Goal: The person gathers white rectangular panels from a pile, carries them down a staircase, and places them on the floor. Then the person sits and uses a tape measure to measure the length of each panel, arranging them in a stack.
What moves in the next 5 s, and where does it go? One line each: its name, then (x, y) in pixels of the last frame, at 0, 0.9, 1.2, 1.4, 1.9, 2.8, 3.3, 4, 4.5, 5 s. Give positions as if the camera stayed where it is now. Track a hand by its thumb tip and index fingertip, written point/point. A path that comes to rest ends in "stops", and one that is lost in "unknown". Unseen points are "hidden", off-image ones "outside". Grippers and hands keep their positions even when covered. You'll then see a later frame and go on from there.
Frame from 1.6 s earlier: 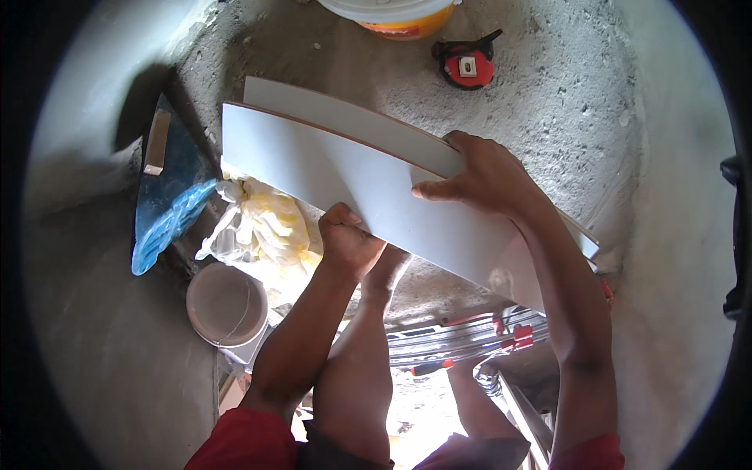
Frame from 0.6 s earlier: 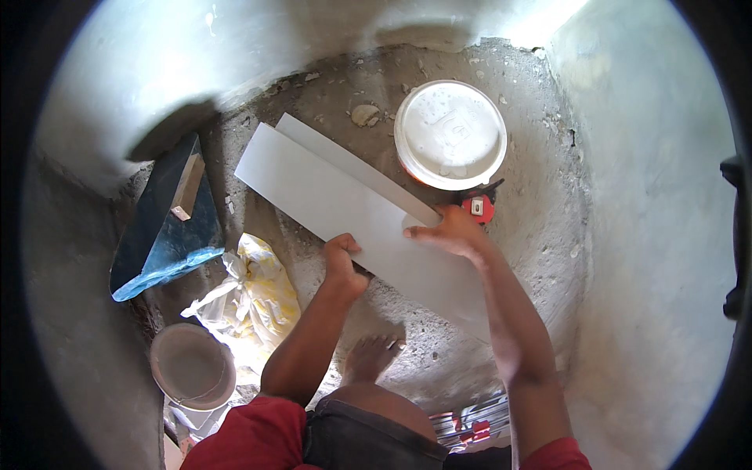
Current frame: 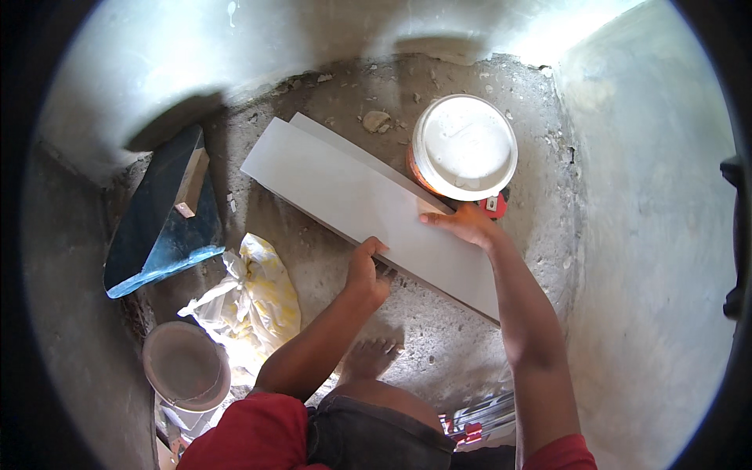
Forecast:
stack of long white tiles: (378, 214) (380, 226) (384, 230) (379, 233) (386, 233) (412, 214) (450, 218) stops
red and silver tile cutter: (476, 425) (476, 425) (476, 425) (476, 425) (476, 425) (476, 425) (476, 425) (476, 425) (476, 425) (455, 416)
left hand: (382, 246)/(383, 238) (366, 253)/(369, 242) (364, 252)/(366, 243) (362, 255)/(364, 245) (368, 254)/(369, 245) (399, 233)/(397, 225) (477, 253)/(486, 222) (464, 231)/(482, 198) (461, 223)/(475, 188) (463, 216)/(478, 183)
right hand: (421, 223)/(437, 209) (414, 247)/(435, 223) (489, 296)/(522, 290) (492, 330)/(475, 341) (496, 321)/(478, 325) (525, 279)/(513, 286) (515, 303)/(521, 308) outside/(520, 468) (475, 452)/(494, 451) (392, 426)/(415, 441)

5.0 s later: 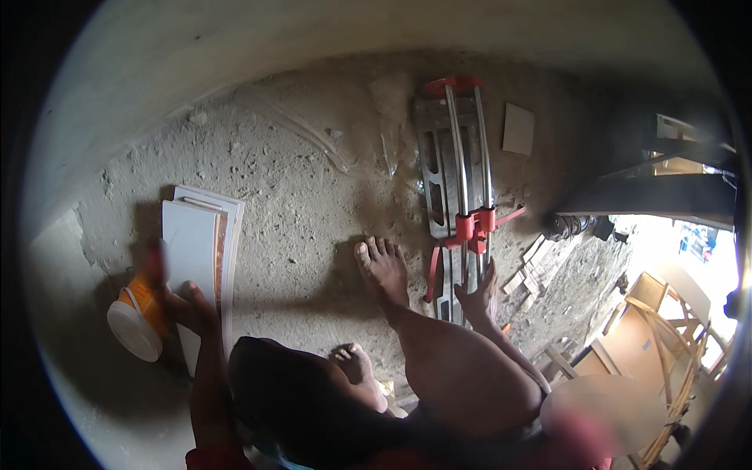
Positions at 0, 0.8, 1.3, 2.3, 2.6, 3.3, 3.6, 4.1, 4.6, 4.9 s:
red and black tape measure: (154, 264) (154, 264) (154, 264) (154, 264) (158, 269) (163, 261) (164, 260) (162, 256) (133, 236) (174, 218)
red and silver tile cutter: (461, 217) (463, 198) (481, 176) (493, 91) stops
left hand: (191, 284)/(164, 280) (188, 278)/(165, 277) (203, 272)/(171, 273) (218, 354)/(189, 344) (304, 450)/outside (323, 462)/outside (329, 462)/outside outside (239, 426)/(240, 431) (267, 397)/(253, 394)
right hand: (457, 286)/(491, 260) (456, 262)/(498, 234) (464, 250)/(491, 230) (191, 246)/(171, 221) (169, 270)/(151, 252) (179, 257)/(160, 242) (180, 258)/(158, 239) (179, 256)/(162, 237) (151, 240)/(133, 218) (159, 215)/(180, 180)

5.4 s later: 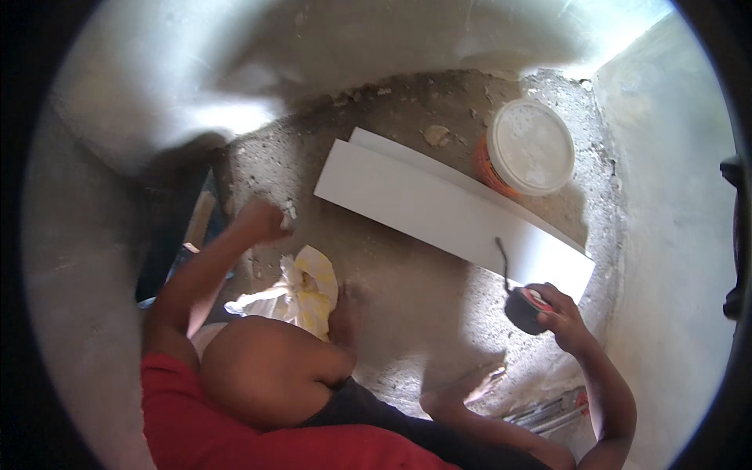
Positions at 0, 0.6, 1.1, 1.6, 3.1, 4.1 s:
long white tile: hidden (466, 218) (482, 231) (496, 238) stops
red and black tape measure: (529, 308) (501, 355) (493, 328) (458, 316) (321, 231) (331, 232)
left hand: (289, 237)/(272, 226) (352, 182)/(336, 163) (374, 196)/(354, 178) (444, 337)/(474, 274) (352, 246)/(353, 244) (363, 235)/(364, 232)
right hand: (539, 320)/(527, 295) (529, 355)/(508, 352) (507, 337)/(501, 318) (455, 337)/(465, 294) (575, 333)/(579, 328) (585, 308)/(587, 307)

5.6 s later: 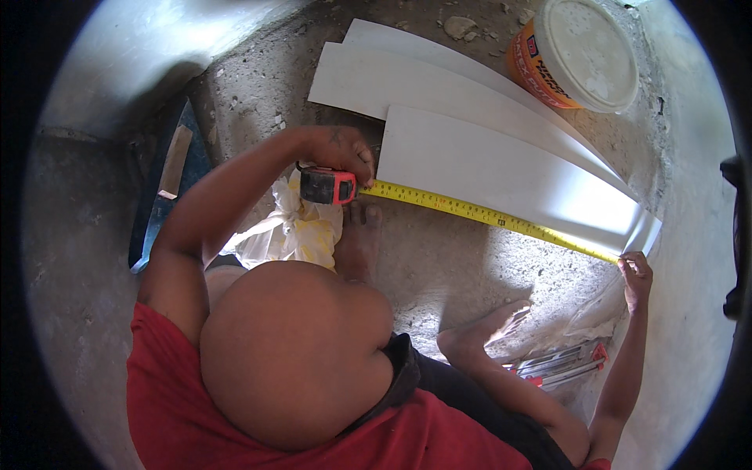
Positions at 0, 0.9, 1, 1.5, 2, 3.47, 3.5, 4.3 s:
long white tile: (517, 179) (524, 177) (524, 175) (529, 152) stops
red and black tape measure: (328, 186) (335, 179) (333, 181) (326, 157) (322, 165) (323, 154) (323, 154) (330, 153)
left hand: (369, 185)/(365, 185) (373, 180)/(365, 179) (372, 182)/(364, 181) (372, 158)/(365, 157) (367, 163)/(365, 160) (371, 151)/(368, 149) (372, 151)/(368, 149) (378, 146)/(373, 144)
right hand: (622, 261)/(623, 255) (621, 258)/(623, 257) (622, 258)/(624, 256) (629, 247)/(629, 241) stops

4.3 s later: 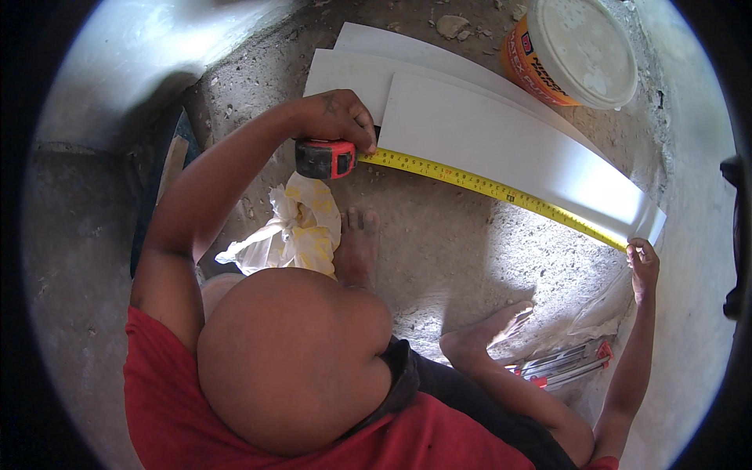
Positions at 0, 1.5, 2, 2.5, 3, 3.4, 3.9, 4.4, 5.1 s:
red and black tape measure: (325, 159) (326, 142) (327, 142) (321, 144) (321, 144) (321, 146) (336, 142) (353, 145) (353, 145)
left hand: (373, 151)/(368, 149) (371, 134)/(365, 133) (372, 134)/(367, 132) (368, 134)/(365, 132) (370, 133)/(367, 131) (370, 133)/(368, 132) (345, 131)/(337, 126) (360, 130)/(351, 132) (349, 128)/(342, 129)

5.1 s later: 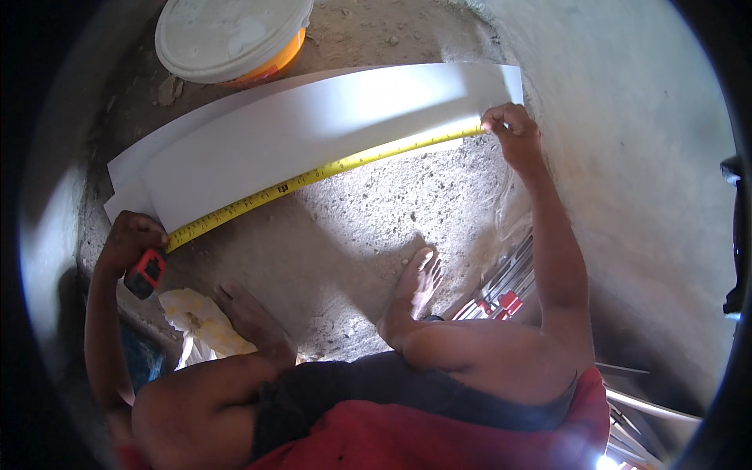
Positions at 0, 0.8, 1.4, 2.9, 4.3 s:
red and black tape measure: (146, 274) (148, 269) (157, 266) (125, 198) (121, 198)
left hand: (161, 240)/(160, 242) (162, 245)/(161, 241) (171, 236)/(172, 232) (145, 174)/(144, 171) (144, 173)/(145, 170)
right hand: (487, 122)/(487, 122) (499, 129)/(496, 126) (505, 123)/(504, 122) (498, 68)/(500, 70) (493, 68)/(493, 70)

